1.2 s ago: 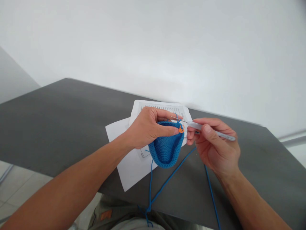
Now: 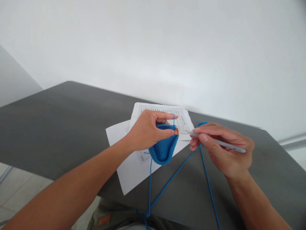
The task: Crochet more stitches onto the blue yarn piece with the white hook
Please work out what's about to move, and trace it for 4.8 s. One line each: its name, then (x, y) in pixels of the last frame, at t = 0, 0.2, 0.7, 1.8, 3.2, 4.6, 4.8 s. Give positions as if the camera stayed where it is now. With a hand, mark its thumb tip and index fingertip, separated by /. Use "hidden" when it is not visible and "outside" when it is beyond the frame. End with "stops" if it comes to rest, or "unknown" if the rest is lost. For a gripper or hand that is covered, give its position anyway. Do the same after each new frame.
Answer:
blue crochet piece: (164, 147) (164, 144) (167, 140) (175, 144) (177, 149) (165, 136) (163, 136)
white crochet hook: (213, 141) (212, 141) (205, 142) (214, 140) (217, 152) (204, 140) (206, 140)
left hand: (176, 133)/(178, 118) (176, 131)/(177, 115) (177, 125)/(180, 112) (192, 125)/(187, 108) (205, 123)/(188, 104) (184, 117)/(178, 102) (180, 118)/(179, 104)
right hand: (198, 137)/(196, 132) (195, 137)/(194, 132) (188, 136)/(186, 129) (197, 131)/(195, 125) (199, 141)/(200, 133) (210, 147)/(192, 140) (210, 147)/(198, 140)

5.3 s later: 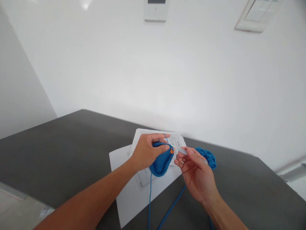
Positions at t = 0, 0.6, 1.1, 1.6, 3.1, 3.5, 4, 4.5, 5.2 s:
blue crochet piece: (161, 160) (164, 159) (160, 160) (156, 164) (152, 168) (158, 169) stops
white crochet hook: (186, 153) (180, 168) (188, 162) (193, 165) (195, 164) (183, 158) (187, 157) (188, 158) (190, 160)
left hand: (171, 147)/(171, 137) (176, 146)/(171, 133) (173, 147)/(170, 137) (170, 152)/(169, 143) (166, 162)/(166, 156) (171, 157)/(167, 152) (174, 155)/(170, 153) (174, 156)/(172, 144) (172, 157)/(172, 143)
right hand: (187, 149)/(182, 149) (174, 162)/(169, 151) (179, 162)/(177, 150) (184, 163)/(178, 157) (189, 162)/(184, 158) (181, 153)/(177, 152) (185, 153)/(181, 150) (185, 154)/(181, 150) (184, 156)/(180, 152)

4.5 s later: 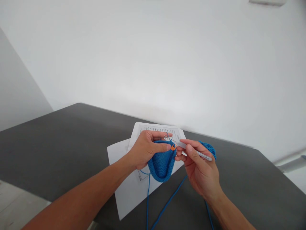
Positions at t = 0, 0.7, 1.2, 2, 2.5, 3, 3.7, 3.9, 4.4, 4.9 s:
white crochet hook: (190, 149) (193, 151) (194, 152) (197, 154) (195, 157) (191, 159) (189, 157) (189, 154) (190, 155) (183, 162)
left hand: (176, 148)/(173, 136) (173, 149)/(172, 135) (172, 149)/(172, 135) (170, 145)/(170, 134) (169, 142)/(169, 132) (170, 142)/(171, 133) (173, 142)/(174, 132) (171, 143)/(173, 135) (174, 143)/(171, 126) (174, 141)/(169, 126)
right hand: (187, 145)/(182, 142) (187, 148)/(182, 143) (188, 149)/(184, 144) (187, 151)/(184, 147) (183, 152)/(179, 147) (180, 155)/(174, 148) (178, 151)/(175, 144) (180, 148)/(178, 144) (179, 149)/(178, 145) (175, 154)/(171, 146)

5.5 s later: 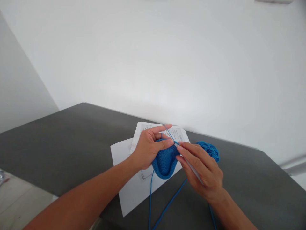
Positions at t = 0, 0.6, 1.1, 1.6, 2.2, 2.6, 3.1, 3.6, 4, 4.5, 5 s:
blue crochet piece: (165, 159) (165, 157) (164, 156) (161, 153) (159, 152) (159, 154) (162, 155) (164, 155) (163, 155) (161, 154) (161, 156)
white crochet hook: (188, 163) (182, 165) (188, 164) (185, 158) (183, 157) (199, 163) (196, 150) (187, 155) (182, 160) (184, 164) (191, 157)
left hand: (177, 141)/(173, 126) (176, 138)/(171, 125) (176, 138)/(172, 125) (173, 137)/(168, 124) (170, 139)/(169, 125) (172, 143)/(173, 129) (173, 142)/(173, 127) (173, 139)/(169, 126) stops
right hand: (180, 156)/(177, 150) (176, 156)/(173, 147) (182, 157)/(176, 150) (184, 157)/(176, 149) (187, 159)/(176, 153) (190, 159)/(184, 154) (193, 144)/(187, 143) (179, 149)/(176, 143) (175, 155)/(173, 142) (175, 160)/(174, 145) (181, 154)/(177, 145)

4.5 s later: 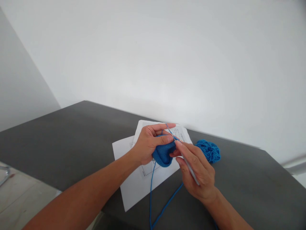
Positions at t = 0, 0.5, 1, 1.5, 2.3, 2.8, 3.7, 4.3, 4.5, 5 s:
blue crochet piece: (164, 152) (163, 154) (163, 154) (158, 155) (154, 159) (154, 161) (154, 162) (166, 161) (168, 158) (168, 157)
white crochet hook: (187, 162) (194, 156) (198, 156) (201, 155) (202, 158) (204, 158) (203, 157) (192, 148) (194, 147) (196, 147)
left hand: (176, 138)/(176, 126) (177, 139)/(175, 127) (177, 141)/(175, 129) (174, 144)/(174, 134) (171, 151)/(174, 142) (171, 154)/(174, 147) (172, 157)/(172, 151) (180, 148)/(177, 142) (181, 148)/(177, 141) (181, 146)/(176, 139)
right hand: (178, 158)/(177, 143) (183, 153)/(180, 143) (185, 151)/(183, 144) (189, 153)/(186, 148) (191, 157)/(187, 153) (193, 156)/(190, 154) (198, 154)/(193, 153) (191, 143)/(186, 142) (192, 142)/(188, 141) (192, 142)/(189, 139)

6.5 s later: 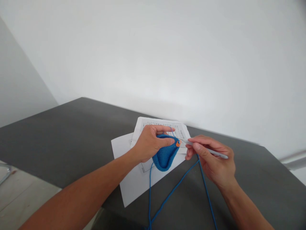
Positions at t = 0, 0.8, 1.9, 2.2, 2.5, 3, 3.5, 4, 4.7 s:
blue crochet piece: (165, 154) (165, 151) (165, 149) (164, 145) (164, 145) (165, 148) (165, 147) (164, 137) (166, 148)
white crochet hook: (202, 148) (202, 147) (201, 149) (199, 152) (199, 152) (200, 153) (199, 154) (198, 154) (200, 145)
left hand: (177, 142)/(175, 130) (175, 138)/(173, 128) (172, 136)/(173, 127) (170, 135)/(174, 128) (170, 134)/(173, 130) (172, 134)/(172, 126) (171, 134)/(172, 126) (170, 134)/(176, 131) (173, 135)/(173, 126)
right hand: (193, 144)/(191, 140) (193, 144)/(191, 140) (190, 143)/(187, 141) (187, 145)/(184, 143) (188, 145)/(185, 143) (188, 145)/(186, 142) (186, 147)/(184, 144) (185, 146)/(183, 144) (192, 138)/(189, 140)

